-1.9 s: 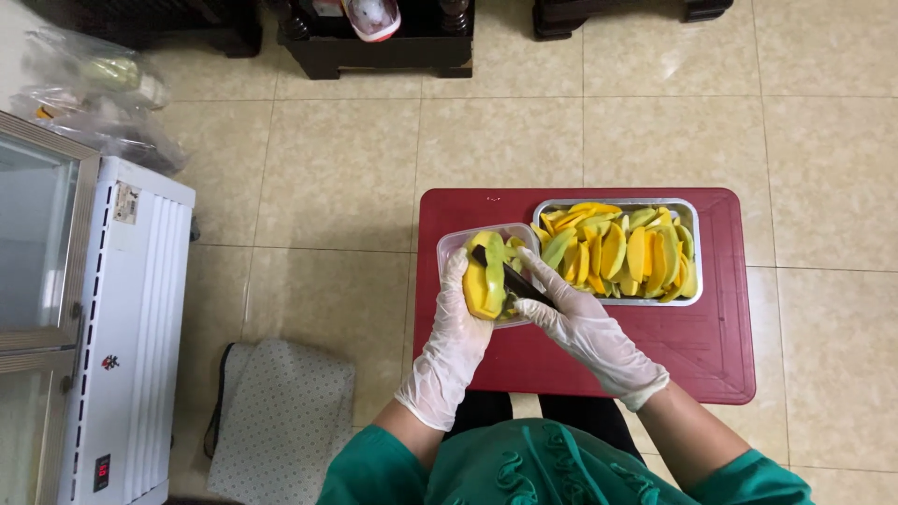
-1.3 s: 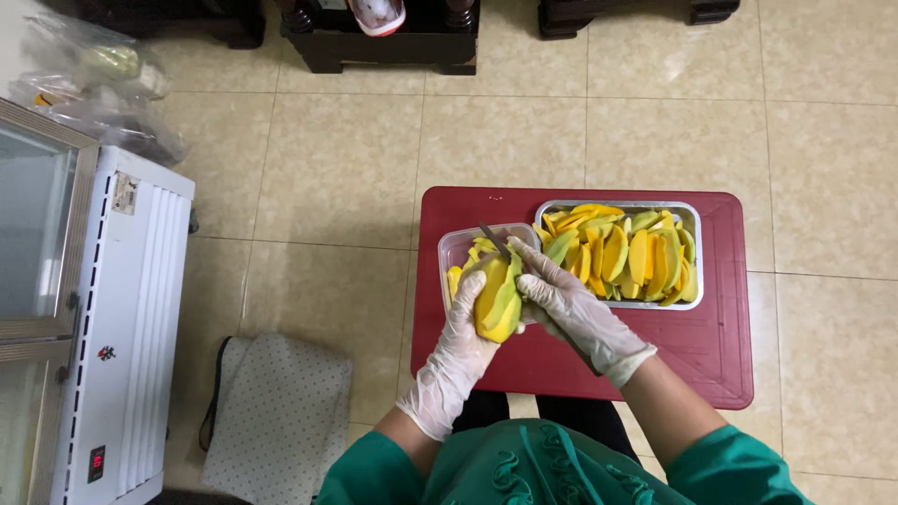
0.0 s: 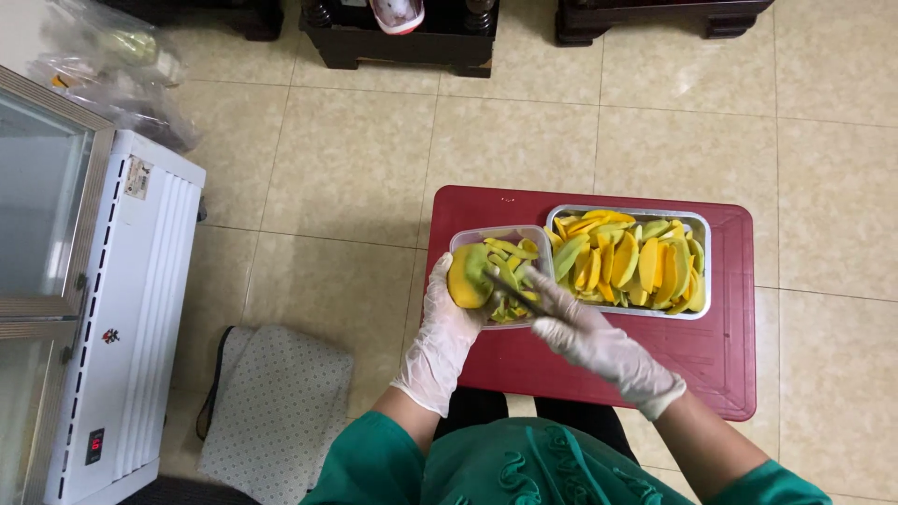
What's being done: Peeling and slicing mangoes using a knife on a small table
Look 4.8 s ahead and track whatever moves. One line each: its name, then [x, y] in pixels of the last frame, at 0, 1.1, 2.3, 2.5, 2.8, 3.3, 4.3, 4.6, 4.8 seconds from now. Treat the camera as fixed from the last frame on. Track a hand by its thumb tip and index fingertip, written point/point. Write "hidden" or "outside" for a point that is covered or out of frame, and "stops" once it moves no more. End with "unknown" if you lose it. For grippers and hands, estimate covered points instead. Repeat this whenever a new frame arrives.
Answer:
mango: [470, 276] [497, 258] [501, 289] [500, 302] [482, 304] [478, 274] [489, 281] [491, 276] [495, 283]
dark-bladed knife: [537, 309] [527, 289] [526, 257] [551, 308] [550, 341] [533, 327] [530, 295] [534, 291] [531, 280]
left hand: [449, 247]/[476, 253] [473, 236]/[501, 236] [497, 242]/[493, 241] [490, 278]/[495, 275] [465, 273]/[488, 282] [464, 250]/[485, 256] [480, 241]/[495, 244] [483, 239]/[498, 240] [489, 249]/[495, 247]
right hand: [531, 332]/[527, 266] [508, 307]/[516, 244] [508, 264]/[515, 224] [530, 265]/[520, 283] [520, 305]/[523, 328] [517, 347]/[518, 282] [499, 310]/[498, 244] [513, 305]/[518, 244] [504, 291]/[511, 235]

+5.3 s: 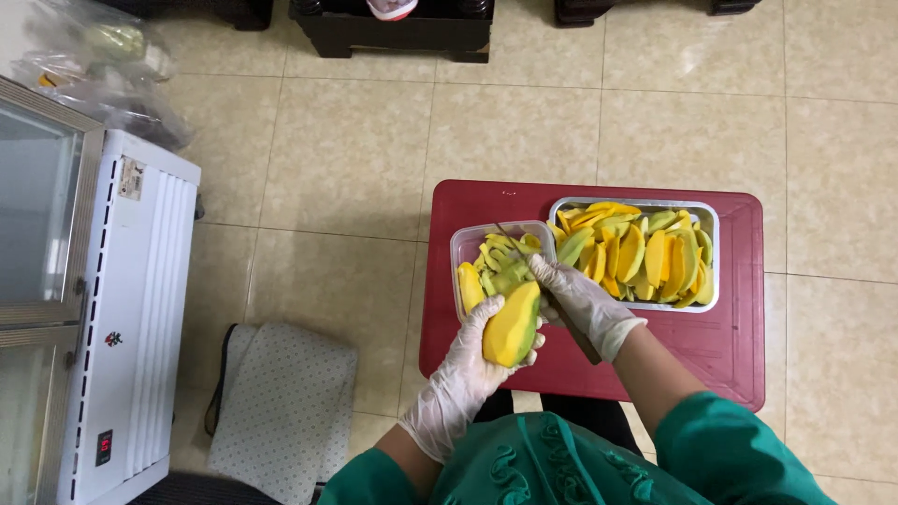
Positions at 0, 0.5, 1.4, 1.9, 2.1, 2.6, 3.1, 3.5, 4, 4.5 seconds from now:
mango: [511, 324] [490, 311] [472, 293] [477, 293] [476, 291] [485, 271] [500, 269] [510, 283] [508, 287] [500, 290]
dark-bladed knife: [549, 296] [552, 321] [536, 286] [542, 278] [531, 306] [532, 324] [533, 300] [536, 278] stops
left hand: [502, 296]/[524, 304] [485, 284]/[498, 293] [459, 265]/[475, 273] [464, 269]/[485, 276] [463, 260]/[480, 268] [474, 242]/[507, 246] [489, 233]/[521, 233] [499, 246]/[511, 243] [499, 251]/[513, 246] [500, 250]/[508, 256]
right hand: [534, 261]/[530, 284] [525, 300]/[526, 296] [538, 308]/[526, 248] [539, 297]/[532, 243] [523, 335]/[526, 259] [517, 343]/[512, 278] [521, 320]/[522, 253] [513, 292]/[519, 238] [519, 295]/[522, 235] [526, 297]/[528, 233]

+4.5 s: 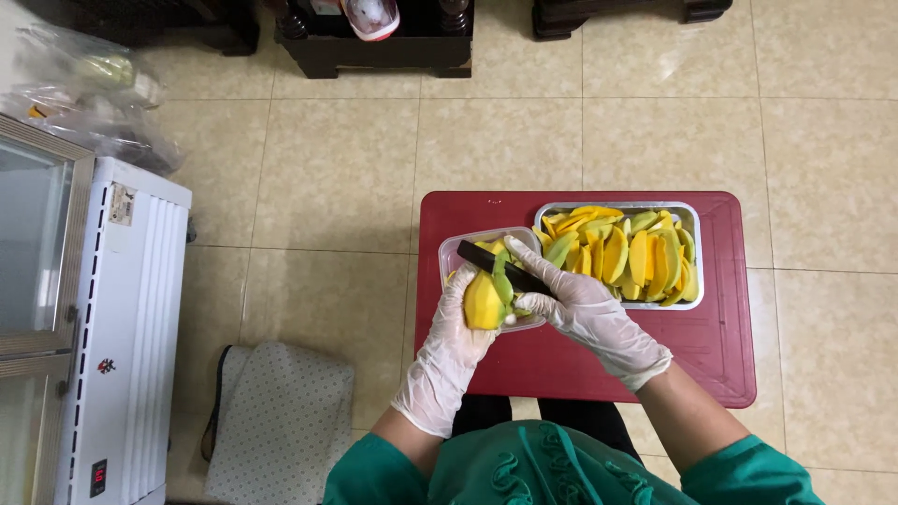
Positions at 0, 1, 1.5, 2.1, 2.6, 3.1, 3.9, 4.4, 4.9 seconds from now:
mango: [487, 295] [475, 308] [463, 296] [474, 285] [479, 277] [480, 285] [488, 314] [472, 302] [477, 301]
dark-bladed knife: [525, 279] [539, 323] [517, 318] [507, 321] [525, 306] [529, 300] [527, 268] [547, 323] [520, 306]
left hand: [485, 256]/[493, 261] [465, 282]/[489, 294] [444, 259]/[476, 270] [467, 235]/[500, 249] [462, 251]/[487, 256] [475, 250]/[493, 253] [484, 284]/[510, 306] [465, 274]/[487, 287] [472, 263]/[485, 264]
right hand: [511, 300]/[511, 238] [515, 308]/[512, 291] [508, 332]/[506, 278] [495, 339]/[491, 276] [502, 321]/[501, 252] [497, 299]/[499, 239] [505, 285]/[505, 253] [519, 292]/[516, 278] [503, 320]/[494, 263]

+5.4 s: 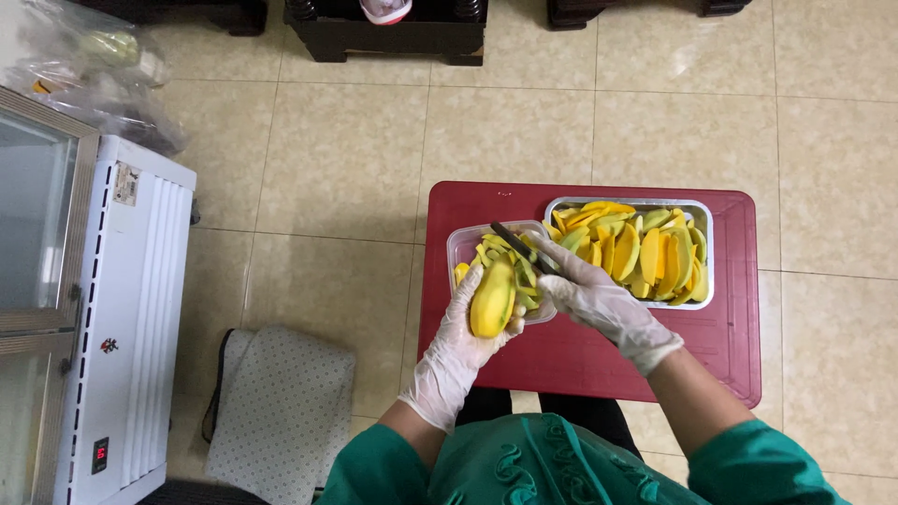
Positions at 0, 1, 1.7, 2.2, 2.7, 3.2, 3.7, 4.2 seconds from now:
mango: [491, 297] [495, 297] [490, 290] [478, 307] [465, 317] [492, 262] [585, 235] [635, 227]
dark-bladed knife: [543, 267] [527, 294] [536, 302] [535, 271] [532, 273] [584, 294] [619, 306] [673, 298]
left hand: [482, 265]/[510, 280] [481, 261]/[513, 273] [487, 264]/[506, 273] [469, 279]/[499, 294] [450, 291]/[485, 304] [480, 228]/[510, 231] [582, 200]/[611, 208] [649, 188]/[665, 192]
right hand: [517, 291]/[510, 237] [515, 311]/[513, 248] [514, 320]/[517, 249] [517, 290]/[516, 231] [523, 290]/[504, 240] [573, 294]/[563, 227] [623, 316]/[621, 242] [663, 317]/[661, 234]

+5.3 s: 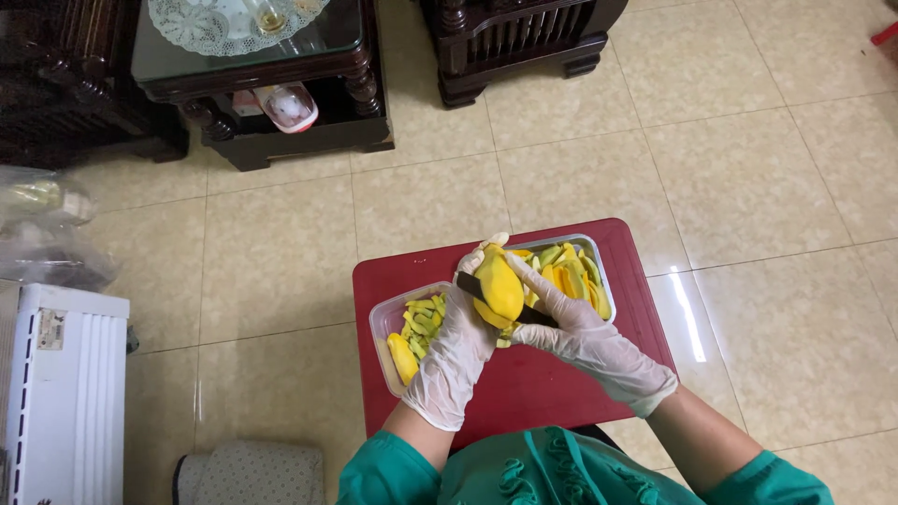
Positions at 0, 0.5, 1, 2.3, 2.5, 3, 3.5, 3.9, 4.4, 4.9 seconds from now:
mango: [498, 288] [501, 293] [509, 301] [511, 331] [513, 339] [515, 342] [511, 341] [521, 336] [449, 353] [397, 341]
dark-bladed knife: [528, 313] [530, 308] [536, 297] [543, 313] [547, 321] [554, 316] [546, 311] [566, 324] [500, 358] [468, 334]
left hand: [503, 224]/[519, 224] [501, 245]/[515, 244] [500, 252]/[514, 253] [507, 325]/[520, 298] [509, 339]/[519, 309] [509, 340]/[516, 308] [504, 344]/[514, 309] [538, 345]/[513, 307] [469, 345]/[440, 316] [371, 330]/[389, 319]
right hand: [512, 335]/[508, 260] [511, 337]/[507, 258] [513, 327]/[518, 257] [523, 342]/[517, 266] [528, 353]/[519, 283] [536, 344]/[536, 278] [548, 331]/[533, 280] [533, 333]/[549, 304] [466, 348]/[473, 315] [445, 322]/[448, 299]

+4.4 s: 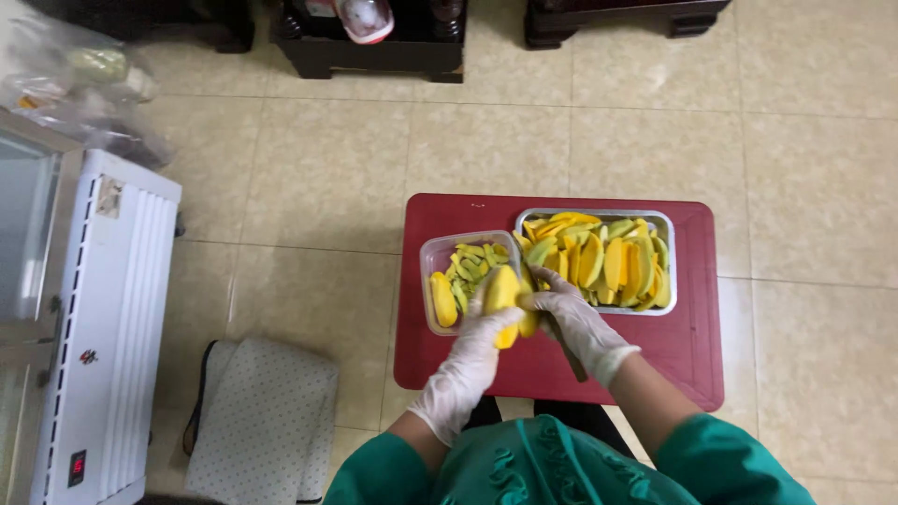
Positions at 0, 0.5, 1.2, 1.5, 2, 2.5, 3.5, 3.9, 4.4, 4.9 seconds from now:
mango: [502, 306] [450, 282] [475, 247] [477, 238] [496, 212] [509, 231] [486, 242] [473, 259] [471, 299] [436, 299]
dark-bladed knife: [551, 323] [526, 291] [528, 324] [520, 305] [526, 278] [525, 265] [535, 264] [525, 266] [511, 261] [514, 307]
left hand: [527, 302]/[498, 266] [427, 265]/[446, 257] [466, 229]/[469, 212] [462, 214]/[474, 202] [477, 184]/[487, 160] [499, 199]/[519, 171] [471, 209]/[494, 189] [473, 222]/[501, 209] [484, 258]/[498, 263] [427, 278]/[426, 262]
right hand: [520, 304]/[531, 274] [506, 273]/[510, 251] [519, 319]/[524, 251] [505, 322]/[503, 245] [511, 300]/[519, 214] [505, 291]/[518, 205] [503, 287]/[515, 215] [509, 281]/[504, 219] [486, 288]/[486, 230] [497, 305]/[498, 274]

